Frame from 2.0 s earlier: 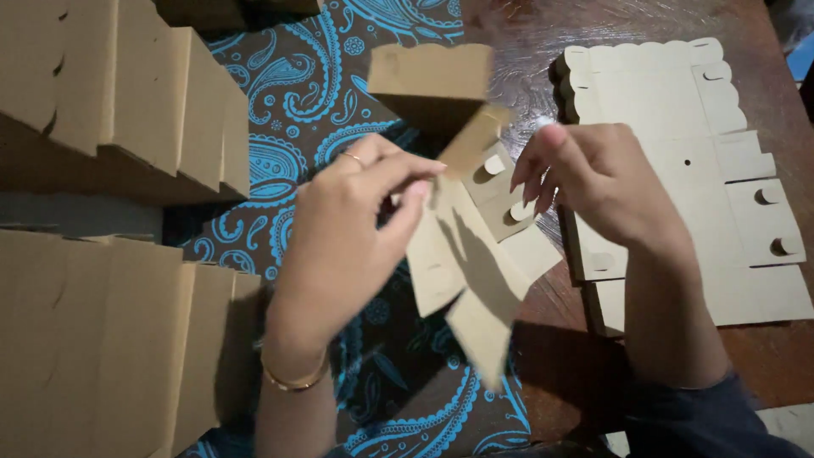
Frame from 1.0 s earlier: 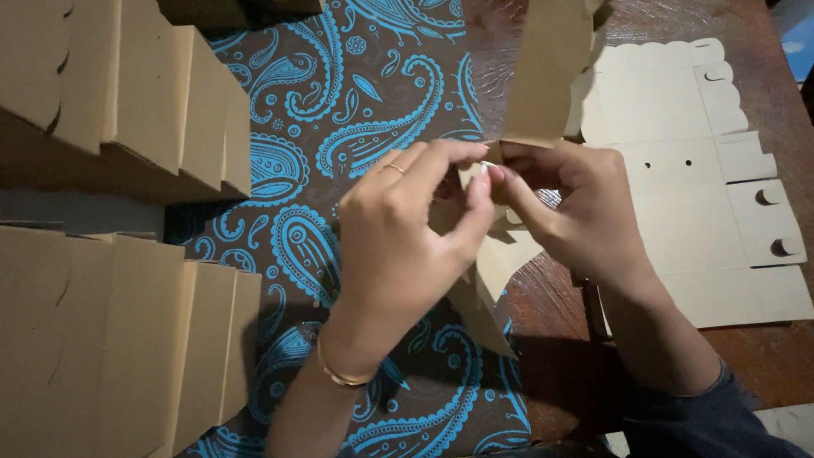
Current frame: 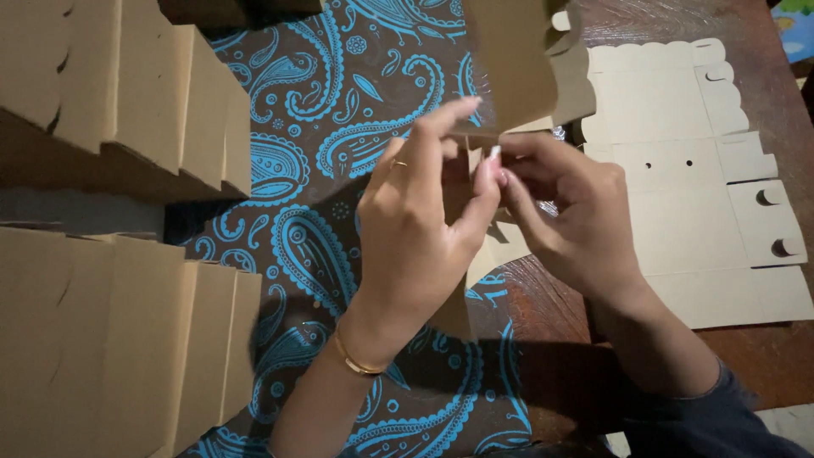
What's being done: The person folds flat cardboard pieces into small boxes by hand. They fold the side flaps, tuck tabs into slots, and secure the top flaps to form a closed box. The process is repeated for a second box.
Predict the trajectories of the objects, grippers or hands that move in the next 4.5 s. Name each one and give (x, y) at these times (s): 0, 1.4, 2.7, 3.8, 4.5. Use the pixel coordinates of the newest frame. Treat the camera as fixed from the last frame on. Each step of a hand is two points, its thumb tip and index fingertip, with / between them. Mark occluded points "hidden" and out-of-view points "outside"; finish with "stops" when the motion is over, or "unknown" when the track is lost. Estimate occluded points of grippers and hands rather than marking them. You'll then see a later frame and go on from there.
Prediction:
brown cardboard box: (502, 178) (512, 160) (493, 198) (457, 199) (469, 230)
left hand: (490, 156)/(474, 108) (496, 150)/(500, 116) (463, 185)/(495, 164) (421, 141)/(418, 116) (474, 175)/(496, 159)
right hand: (498, 177)/(495, 153) (526, 185)/(494, 161) (499, 152)/(519, 166) (535, 179)/(540, 137) (545, 167)/(561, 192)

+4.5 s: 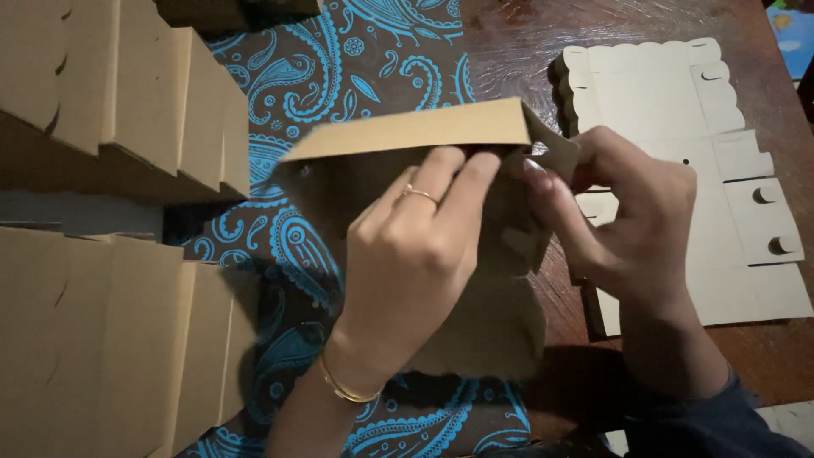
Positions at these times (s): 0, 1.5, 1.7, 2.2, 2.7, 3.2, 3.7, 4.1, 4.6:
brown cardboard box: (464, 229) (469, 230) (469, 230) (449, 217) (437, 211) (558, 211) (470, 205) (488, 197) (520, 203)
left hand: (468, 174)/(490, 159) (499, 194)/(509, 147) (479, 195)/(489, 141) (486, 198)/(506, 135) (499, 208)/(528, 140) (441, 158)/(324, 43) (464, 159)/(401, 69) (501, 209)/(490, 93) (530, 235)/(540, 208)
right hand: (539, 167)/(555, 191) (521, 153)/(547, 185) (512, 158)/(542, 182) (520, 159)/(536, 156) (516, 161)/(570, 70) (698, 70)/(619, 42) (643, 93)/(639, 76) (560, 144)/(580, 148) (686, 76)/(701, 84)

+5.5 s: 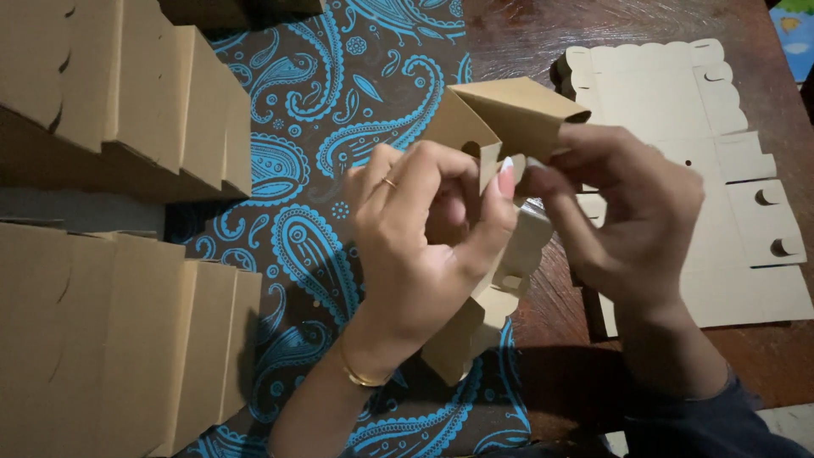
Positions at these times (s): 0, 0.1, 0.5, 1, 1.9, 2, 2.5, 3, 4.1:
brown cardboard box: (502, 210) (502, 210) (493, 204) (503, 210) (467, 196) (444, 195) (464, 226) (476, 215) (492, 164)
left hand: (508, 173)/(472, 202) (506, 171)/(471, 202) (508, 178)/(479, 207) (514, 186)/(486, 167) (388, 108)/(385, 27) (331, 93)/(324, 17) (351, 103)/(357, 54) (311, 108)/(367, 40) (368, 194)/(403, 93)
right hand: (536, 168)/(545, 144) (518, 177)/(531, 150) (526, 178)/(538, 176) (548, 163)/(560, 139) (625, 120)/(600, 96) (619, 105)/(595, 81) (553, 229)/(558, 137) (644, 186)/(621, 119) (600, 139)/(579, 66)

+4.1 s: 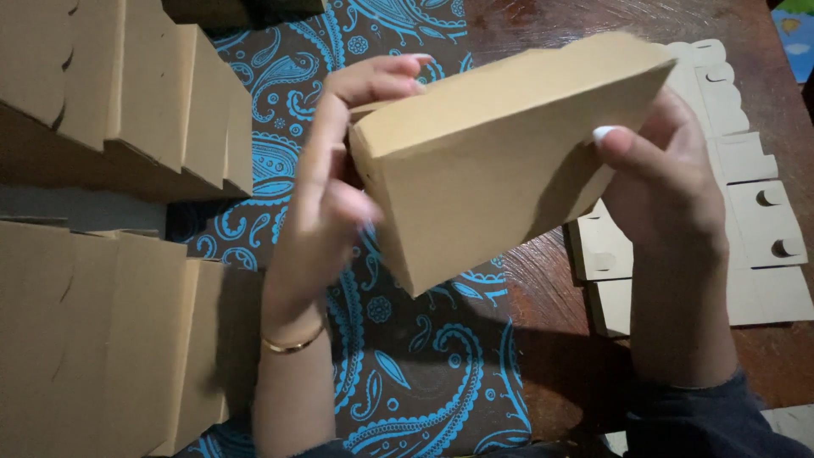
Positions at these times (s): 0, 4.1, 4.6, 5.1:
brown cardboard box: (496, 165) (280, 137) stops
left hand: (372, 195)/(408, 94) (452, 259)/(446, 234) stops

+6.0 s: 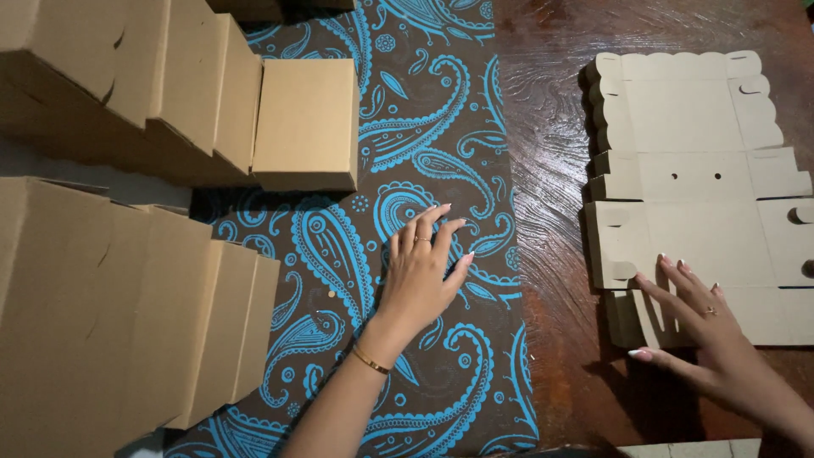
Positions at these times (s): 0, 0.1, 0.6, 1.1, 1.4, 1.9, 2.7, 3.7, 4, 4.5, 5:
flat scalloped cardboard box blank: (701, 198) (701, 198) (701, 198) (701, 198) (701, 198) (713, 188) (709, 195) hidden hidden (702, 197) (735, 202)
left hand: (470, 254)/(461, 225) (471, 254)/(462, 225) (471, 255)/(462, 225) (471, 255)/(463, 224) (471, 255)/(463, 225) (471, 256)/(462, 224) (597, 320)/(616, 283) (598, 318)/(608, 278) (590, 316)/(603, 280) (594, 316)/(608, 278) (593, 317)/(603, 283)
right hand: (641, 357)/(637, 281) (644, 357)/(639, 281) (659, 365)/(645, 284) (671, 351)/(659, 278) (663, 346)/(664, 281) (750, 317)/(745, 269) (725, 331)/(699, 272) unknown

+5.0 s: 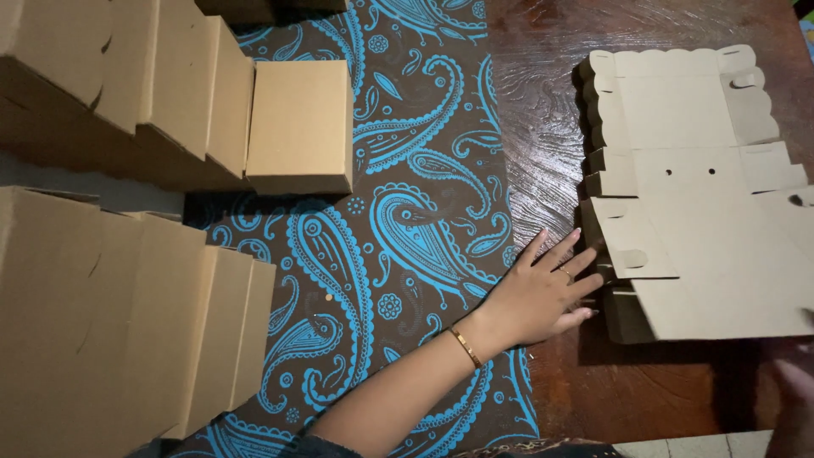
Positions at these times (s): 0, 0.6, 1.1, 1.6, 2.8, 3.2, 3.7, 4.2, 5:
flat scalloped cardboard box blank: (727, 197) (762, 202) (712, 196) (761, 202) (465, 160) (466, 145) (463, 132) (462, 141) (467, 154)
left hand: (590, 314)/(599, 280) (596, 313)/(621, 267) (594, 314)/(612, 271) (596, 317)/(609, 274) (454, 298)/(466, 267) (444, 274)/(446, 246) (406, 243)/(410, 219) (388, 229)/(400, 202) (384, 238)/(390, 212)

